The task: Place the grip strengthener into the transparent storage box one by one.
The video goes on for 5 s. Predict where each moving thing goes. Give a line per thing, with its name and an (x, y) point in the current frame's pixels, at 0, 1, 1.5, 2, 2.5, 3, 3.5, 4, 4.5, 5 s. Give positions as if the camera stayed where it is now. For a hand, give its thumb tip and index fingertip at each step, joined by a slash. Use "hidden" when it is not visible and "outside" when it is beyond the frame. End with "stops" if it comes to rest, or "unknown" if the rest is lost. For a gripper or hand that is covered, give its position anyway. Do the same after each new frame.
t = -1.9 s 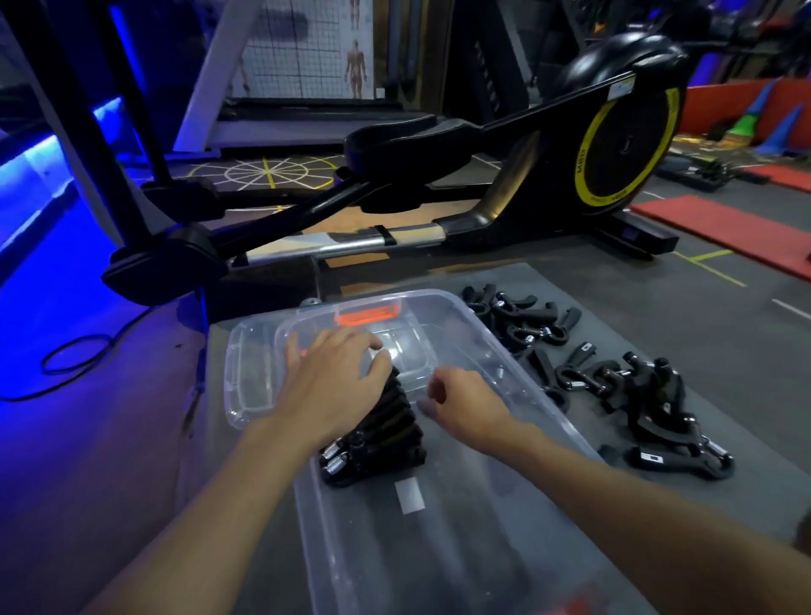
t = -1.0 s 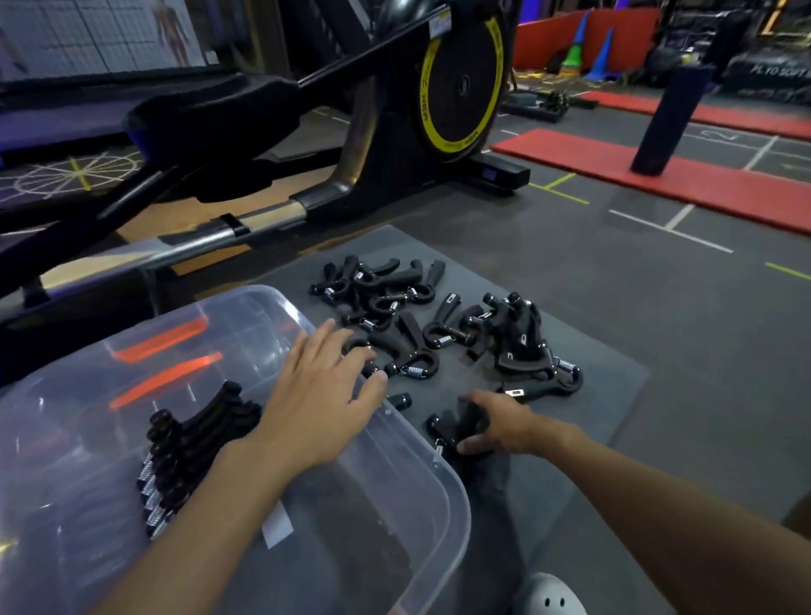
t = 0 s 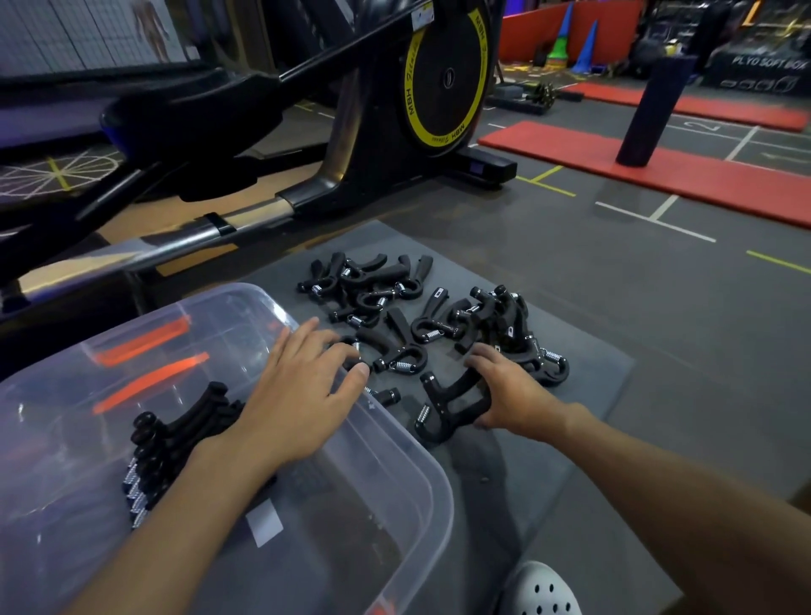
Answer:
black grip strengthener: (450, 406) (231, 361) (184, 425) (239, 500) (241, 501) (248, 499) (250, 498) (258, 492) stops
black grip strengthener: (545, 368) (545, 368) (545, 368) (545, 368) (545, 368) (545, 368) (545, 368) (534, 372) (524, 376) (473, 394)
left hand: (361, 364)/(363, 352) (157, 339)/(157, 315) (91, 446)/(87, 424) (37, 488)/(92, 448) (51, 482)/(98, 449) (49, 482)/(98, 451) (70, 468)/(104, 448) (304, 354)/(308, 340) (393, 362)/(384, 340) (386, 362)/(381, 349)
right hand: (473, 426)/(466, 361) (258, 375)/(227, 287) (197, 400)/(179, 392) (245, 475)/(227, 469) (241, 493)/(237, 468) (235, 494)/(234, 447) (233, 487)/(243, 433) (391, 313)/(386, 304) (494, 388)/(529, 356) (474, 409)/(500, 362)

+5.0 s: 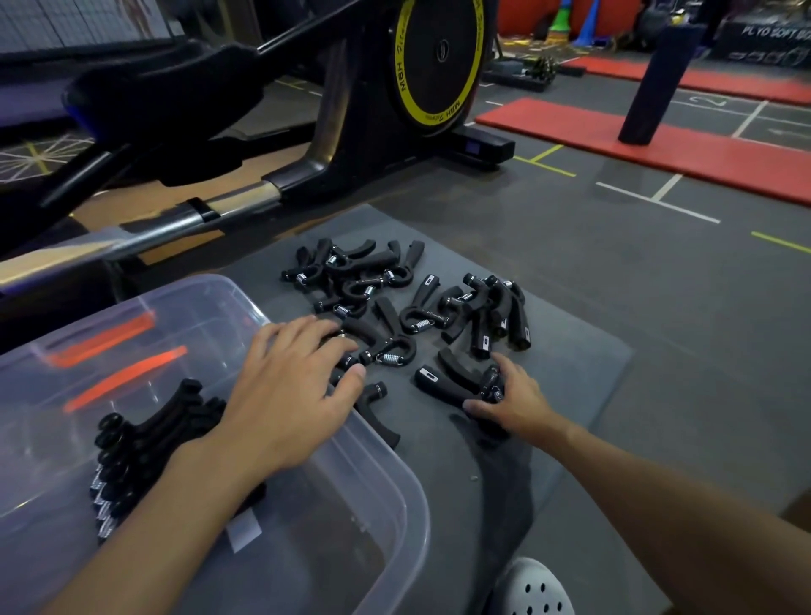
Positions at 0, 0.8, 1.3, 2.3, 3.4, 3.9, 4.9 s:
black grip strengthener: (464, 387) (439, 402) (313, 299) outside (143, 581) (150, 573) (177, 566)
left hand: (360, 362)/(358, 345) (357, 360)/(361, 345) (324, 323)/(316, 288) outside (5, 486)/(42, 485) outside/(50, 491) (188, 341)/(213, 336)
right hand: (464, 404)/(492, 354) (463, 408)/(458, 374) (349, 259)/(362, 198) (131, 333)/(105, 317) (235, 502)/(209, 496) (221, 516)/(217, 489) (276, 302)/(276, 317)

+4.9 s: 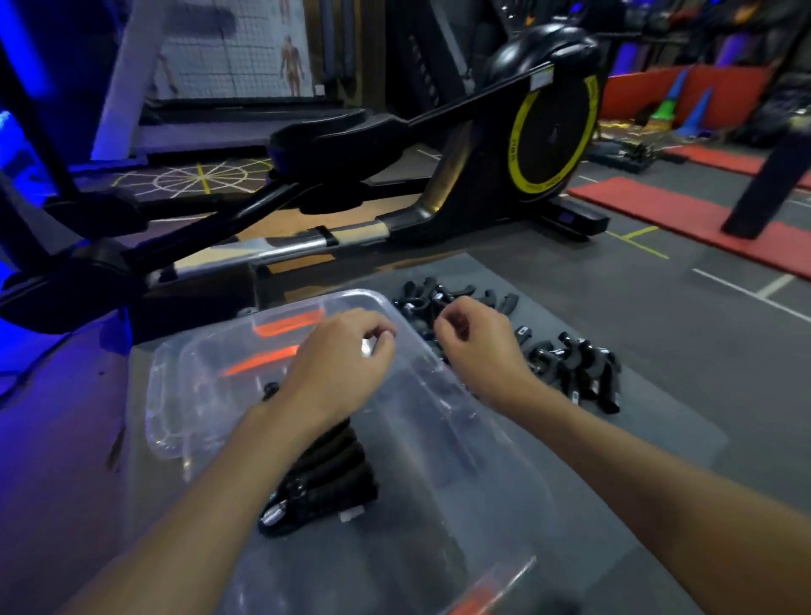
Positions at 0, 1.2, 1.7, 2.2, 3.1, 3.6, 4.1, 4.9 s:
black grip strengthener: hidden (578, 357) (578, 369) (580, 424) (603, 364) (484, 363) (333, 404) (330, 517)
black grip strengthener: hidden (568, 388) (575, 403) (582, 469) (567, 452) stops
black grip strengthener: hidden (603, 362) (612, 372) (618, 441) (603, 434) stops
left hand: (386, 334)/(397, 334) (509, 336)/(492, 346) (506, 339)/(495, 351) (519, 366)/(517, 374) (540, 372)/(547, 356) (448, 362)/(468, 329) (290, 401)/(286, 387) (243, 485)/(255, 468)
right hand: (441, 319)/(438, 330) (527, 360)/(542, 342) (523, 366)/(542, 355) (537, 419)/(549, 383) (590, 384)/(617, 339) (474, 381)/(467, 294) (371, 396)/(359, 381) (364, 488)/(353, 480)

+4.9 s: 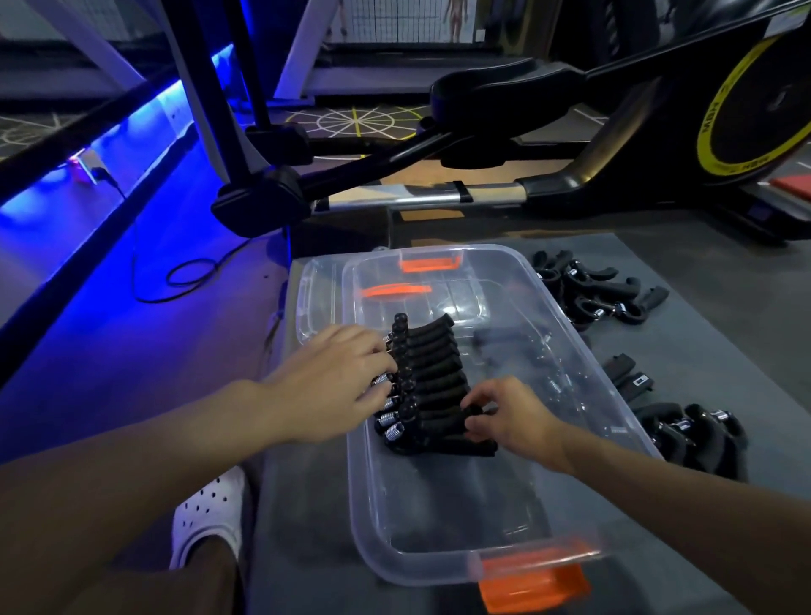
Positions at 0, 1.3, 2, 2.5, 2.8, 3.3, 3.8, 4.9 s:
black grip strengthener: (678, 437) hidden (689, 464) (686, 460) (682, 456) (672, 442) (667, 324) (459, 400)
left hand: (389, 380)/(393, 373) (448, 360)/(451, 348) (686, 434)/(651, 385) (689, 431)/(656, 383) (679, 421)/(656, 385) (647, 412)/(651, 385) (629, 322)/(656, 276) (422, 394)/(419, 371)
right hand: (472, 423)/(465, 413) (491, 361)/(493, 326) (696, 465)/(741, 463) (683, 446)/(739, 456) (707, 439)/(758, 461) (650, 434)/(726, 442) (672, 347)/(700, 294) (506, 390)/(501, 373)

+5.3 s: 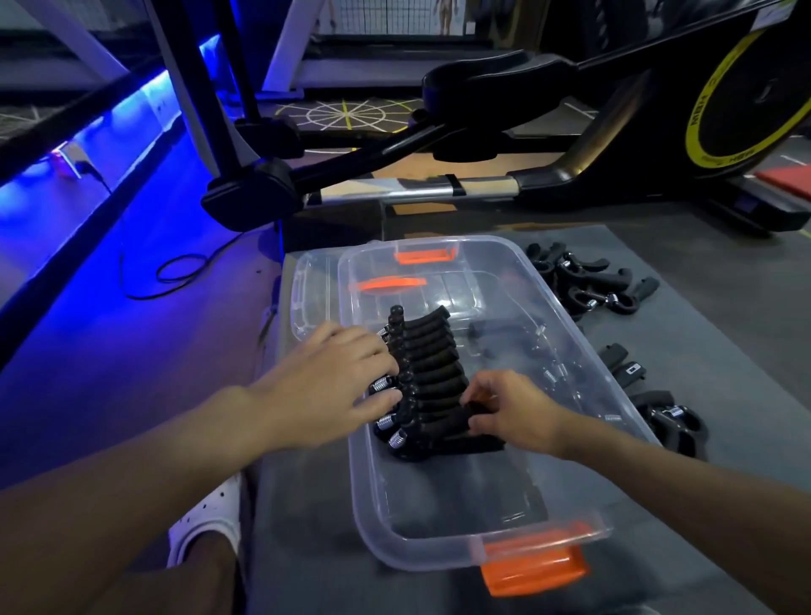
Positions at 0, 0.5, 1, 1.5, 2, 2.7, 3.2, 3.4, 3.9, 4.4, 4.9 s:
black grip strengthener: (444, 434) (429, 443) (431, 443) (430, 451) stops
black grip strengthener: (682, 431) (682, 431) (682, 431) (682, 431) (691, 437) (704, 429) (708, 311) (630, 322) (506, 351) (470, 436) (439, 457)
left hand: (402, 391)/(393, 378) (390, 395)/(379, 392) (398, 411)/(389, 387) (566, 368)/(545, 347) (676, 413)/(641, 366) (659, 395)/(644, 363) (646, 305)/(688, 248) (579, 289)/(621, 255) (466, 338)/(460, 320) (410, 375)/(416, 375) (390, 389)/(392, 395)
right hand: (472, 423)/(466, 404) (469, 441)/(469, 421) (468, 440)/(473, 401) (630, 324)/(633, 313) (651, 437)/(703, 439) (661, 441)/(716, 442) (681, 338)/(689, 279) (630, 337)/(609, 288) (534, 348)/(529, 331) (507, 417)/(498, 401) (471, 439)/(460, 423)

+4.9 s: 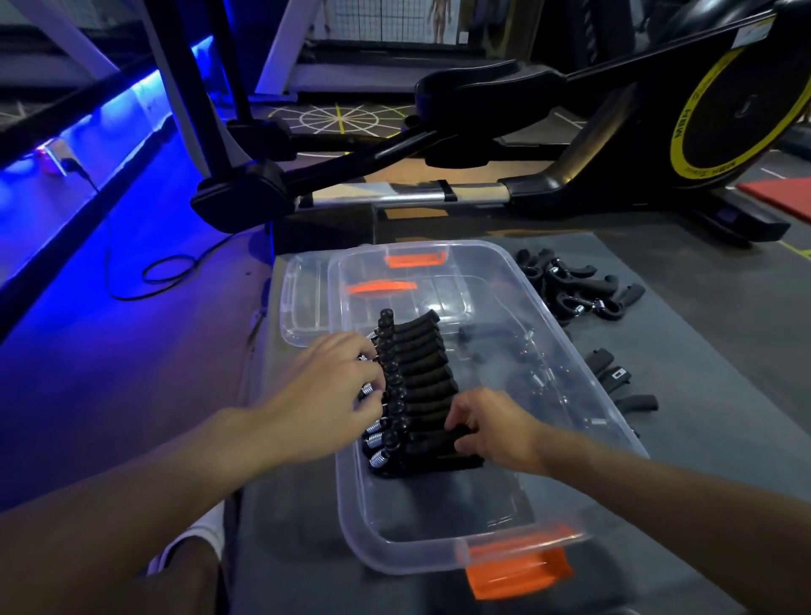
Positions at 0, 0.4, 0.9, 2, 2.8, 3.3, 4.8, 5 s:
black grip strengthener: (622, 388) (622, 388) (622, 388) (608, 403) (605, 440) (617, 419) (458, 451) (445, 472)
left hand: (377, 391)/(380, 398) (374, 392)/(374, 399) (378, 389)/(382, 396) (644, 394)/(608, 357) (640, 392)/(607, 364) (631, 381)/(620, 358) (407, 391)/(415, 382) (390, 395)/(401, 392)
right hand: (458, 442)/(447, 426) (463, 456)/(460, 432) (460, 470)/(462, 419) (635, 434)/(655, 394) (621, 446)/(641, 407) (652, 446)/(656, 417) (498, 430)/(495, 417) (478, 447)/(469, 434)

